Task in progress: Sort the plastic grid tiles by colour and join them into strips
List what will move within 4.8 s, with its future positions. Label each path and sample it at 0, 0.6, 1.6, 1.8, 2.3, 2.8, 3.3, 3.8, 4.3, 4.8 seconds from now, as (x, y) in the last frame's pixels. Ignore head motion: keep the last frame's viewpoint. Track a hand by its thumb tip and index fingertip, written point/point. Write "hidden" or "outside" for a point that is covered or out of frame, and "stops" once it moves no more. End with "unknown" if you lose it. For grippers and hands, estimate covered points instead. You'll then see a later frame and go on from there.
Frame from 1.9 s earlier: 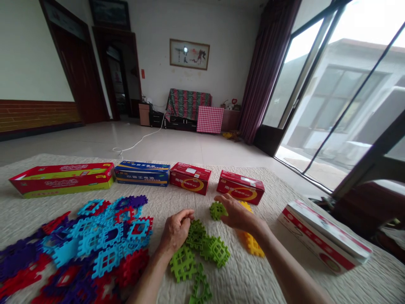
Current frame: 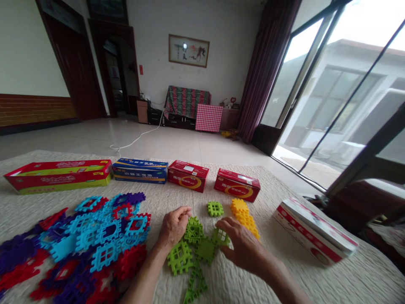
green four-pane window tile: (221, 237) (217, 220) (216, 218) (216, 218) (216, 218) hidden hidden hidden hidden hidden
green solid square tile: (206, 249) (206, 249) (215, 242) (215, 241) (215, 242) (217, 223) (213, 223) (212, 223) (217, 220) (217, 220)
green square lattice tile: (194, 228) (194, 228) (194, 228) (195, 228) (195, 228) (195, 228) (195, 227) (195, 227) (193, 228) (217, 255)
left hand: (186, 215)/(192, 211) (186, 215)/(192, 210) (191, 223)/(198, 216) (192, 223)/(198, 215) (191, 222)/(198, 215) (191, 222)/(198, 215) (191, 222)/(198, 215) (190, 220)/(197, 213) (184, 212)/(191, 207) (186, 215)/(192, 208)
right hand: (226, 245)/(216, 226) (223, 228)/(213, 214) (222, 233)/(217, 238) (223, 245)/(216, 234) (222, 250)/(213, 232) (223, 232)/(214, 213) (225, 238)/(205, 221) (224, 235)/(206, 221) (198, 242)/(192, 243) (225, 243)/(214, 244)

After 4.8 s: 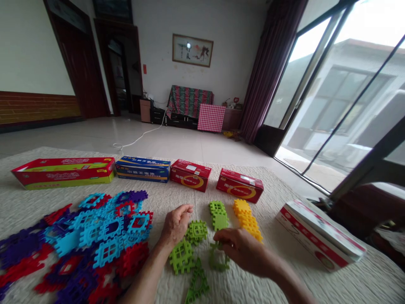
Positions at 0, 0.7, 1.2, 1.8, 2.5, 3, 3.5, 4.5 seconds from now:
green square lattice tile: (219, 256) (222, 229) (218, 230) (220, 228) stops
green square patterned tile: (197, 231) (197, 231) (197, 231) (197, 231) (198, 241) (200, 243) (202, 262) (224, 267)
green square cross-grid tile: (182, 256) (182, 256) (182, 256) (187, 252) (191, 240) (193, 240) (192, 240) (194, 237)
left hand: (188, 214)/(194, 208) (189, 214)/(194, 208) (188, 213)/(194, 208) (178, 247)/(188, 230) (187, 257)/(192, 232) (186, 258)/(192, 231) (188, 256)/(193, 234) (187, 257)/(195, 243)
right hand: (227, 243)/(216, 244) (232, 239)/(219, 217) (220, 239)/(210, 227) (215, 257)/(204, 246) (212, 259)/(200, 248) (209, 253)/(199, 251) (215, 250)/(206, 249) (232, 274)/(219, 252)

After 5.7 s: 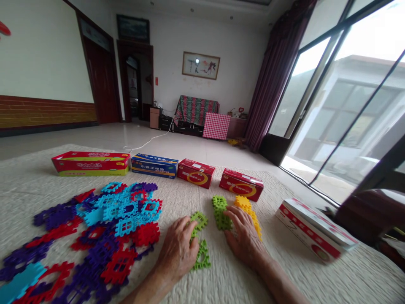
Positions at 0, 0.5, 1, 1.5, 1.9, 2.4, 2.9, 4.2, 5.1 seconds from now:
green square cross-grid tile: (199, 222) (199, 226) (200, 228) (199, 237) (201, 243) (223, 225) stops
green square frame tile: hidden hidden hidden hidden hidden (191, 238) (191, 236) (187, 247) (187, 247)
left hand: (192, 237)/(199, 226) (190, 242)/(199, 218) (191, 242)/(198, 218) (189, 242)/(198, 220) (188, 243)/(199, 221) (188, 242)/(199, 221) (192, 239)/(199, 218) (178, 215)/(180, 208) (183, 220)/(187, 214)
right hand: (231, 230)/(223, 213) (218, 244)/(203, 229) (215, 248)/(198, 233) (214, 253)/(202, 249) (217, 259)/(198, 234) (231, 238)/(221, 217) (229, 236)/(219, 217) (233, 241)/(224, 221) (223, 255)/(214, 239)

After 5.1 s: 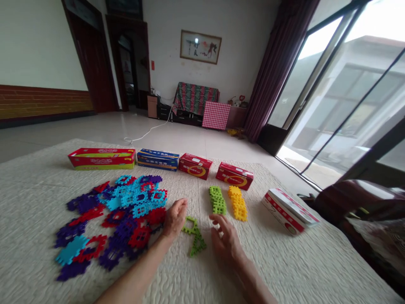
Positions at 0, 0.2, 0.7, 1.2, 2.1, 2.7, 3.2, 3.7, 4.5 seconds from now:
green square frame tile: (189, 225) (190, 225) (188, 222) (211, 220) (220, 214) stops
green triangular tile: (197, 244) (197, 244) (197, 244) (197, 244) (197, 244) (197, 244) (198, 247) (225, 220) (224, 219)
left hand: (186, 206)/(188, 201) (183, 220)/(192, 206) (182, 227)/(190, 210) (205, 226)/(212, 205) (210, 226)/(218, 223) (207, 221)/(214, 216) (193, 206)/(195, 204) stops
right hand: (216, 230)/(210, 219) (207, 235)/(203, 226) (208, 235)/(204, 227) (220, 224)/(219, 218) (229, 220)/(228, 216) (230, 222)/(230, 212) (211, 256)/(193, 241) (228, 226)/(222, 219) (228, 223)/(222, 214)

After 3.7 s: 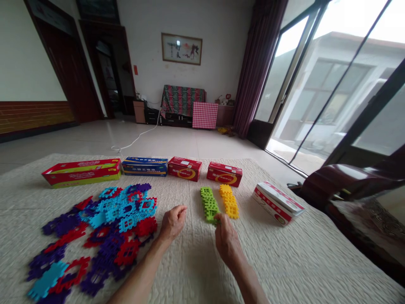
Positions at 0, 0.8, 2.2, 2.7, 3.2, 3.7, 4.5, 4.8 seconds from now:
red solid square tile: (146, 227) (146, 227) (146, 226) (144, 223) (145, 222) (176, 225) (173, 221) (173, 221)
red square frame tile: hidden hidden hidden (129, 231) (137, 220) (181, 212) (184, 210) (186, 210)
small red toothed tile: hidden hidden hidden hidden hidden (121, 220) (159, 218) (167, 218)
left hand: (184, 211)/(188, 209) (184, 211)/(189, 210) (130, 239)/(135, 219) (119, 241)/(124, 228) (115, 237)/(124, 224) (111, 229)/(118, 229) (152, 225)/(156, 228) (163, 225)/(167, 229)
right hand: (219, 226)/(212, 220) (219, 224)/(213, 214) (146, 231)/(149, 217) (143, 230)/(147, 218) (147, 227)/(143, 224) (181, 216)/(182, 212) (181, 225)/(191, 205) (182, 224)/(193, 205)

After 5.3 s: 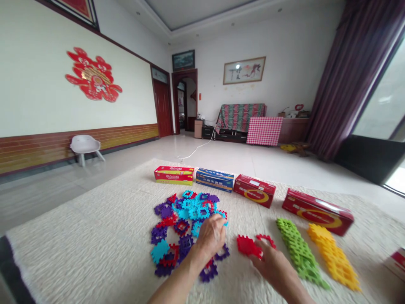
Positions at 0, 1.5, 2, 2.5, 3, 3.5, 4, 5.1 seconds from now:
red toothed tile: hidden (194, 197) (244, 232) (246, 238) (246, 238) (246, 238) (246, 238) hidden
red toothed tile: hidden (176, 199) (207, 208) (229, 229) (258, 241) stops
red triangular tile: (170, 220) (170, 220) (170, 220) (170, 220) (168, 223) (168, 219) (160, 212) (207, 221)
red grid tile: hidden hidden hidden hidden hidden (176, 226) (167, 221) (225, 228)
left hand: (221, 225)/(227, 226) (173, 203)/(179, 195) (202, 217)/(210, 208) (229, 237)/(238, 227) (166, 226)/(167, 220) (162, 217)/(165, 219) (159, 210)/(162, 212) (207, 222)/(210, 220)
right hand: (255, 254)/(252, 245) (198, 198)/(195, 197) (252, 236)/(250, 235) (265, 247)/(258, 241) (195, 237)/(190, 232) (176, 228)/(174, 225) (173, 222)/(169, 223) (232, 235)/(223, 230)

